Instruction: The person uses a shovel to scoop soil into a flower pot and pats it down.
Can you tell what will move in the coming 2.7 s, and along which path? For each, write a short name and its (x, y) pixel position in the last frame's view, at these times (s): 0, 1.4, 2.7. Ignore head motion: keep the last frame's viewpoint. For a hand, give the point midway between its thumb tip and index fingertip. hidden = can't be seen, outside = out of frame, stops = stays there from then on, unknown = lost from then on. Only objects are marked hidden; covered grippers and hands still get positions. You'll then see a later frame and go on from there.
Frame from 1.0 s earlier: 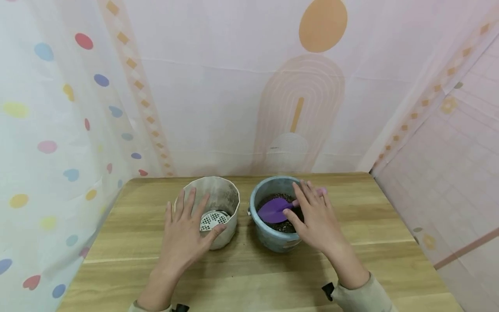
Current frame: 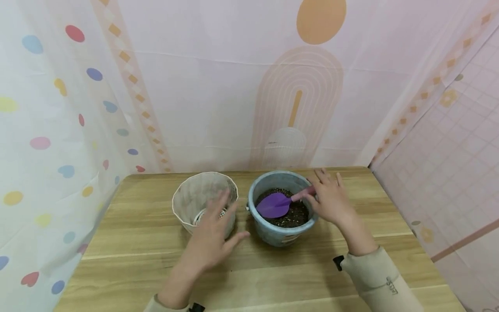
purple shovel with pink handle: (289, 200) (296, 201) (298, 206)
left hand: (233, 215) (261, 226) (260, 228)
right hand: (292, 188) (298, 203) (296, 207)

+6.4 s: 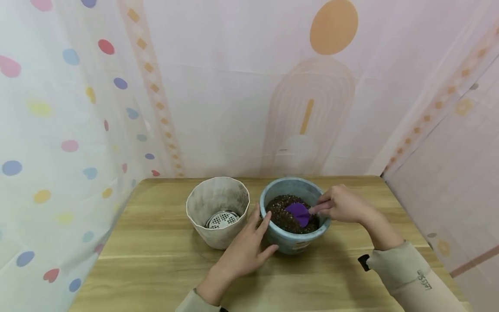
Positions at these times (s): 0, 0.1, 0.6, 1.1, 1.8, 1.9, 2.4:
purple shovel with pink handle: hidden (308, 213) (306, 218) (309, 212) (312, 207) (312, 205) (306, 196)

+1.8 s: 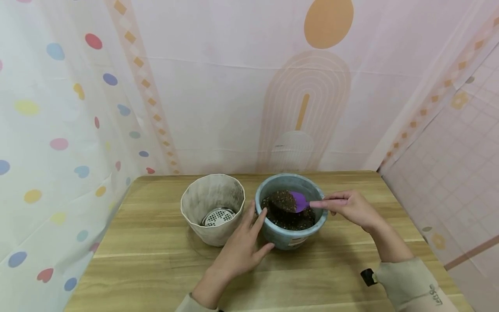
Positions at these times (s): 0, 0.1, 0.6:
purple shovel with pink handle: (308, 204) (308, 202) (302, 193)
left hand: (258, 224) (257, 223) (229, 213)
right hand: (307, 203) (307, 201) (300, 192)

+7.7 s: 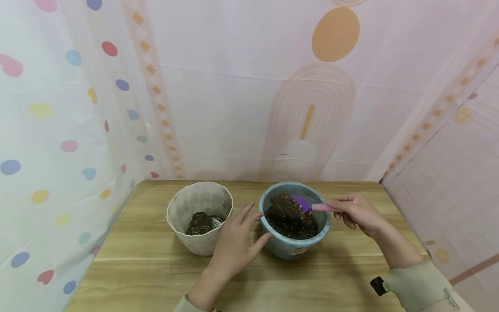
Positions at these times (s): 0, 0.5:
purple shovel with pink handle: (310, 206) (291, 200)
left hand: (255, 223) (218, 222)
right hand: (316, 208) (296, 201)

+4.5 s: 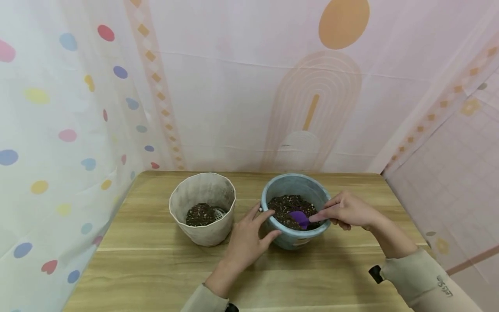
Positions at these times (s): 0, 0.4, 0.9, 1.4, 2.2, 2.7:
purple shovel with pink handle: (307, 219) (308, 218) (313, 211) (314, 208) (308, 200) (295, 200)
left hand: (266, 219) (266, 220) (267, 222) (267, 223) (240, 214) (206, 214)
right hand: (305, 216) (307, 213) (316, 210) (321, 210) (311, 200) (302, 200)

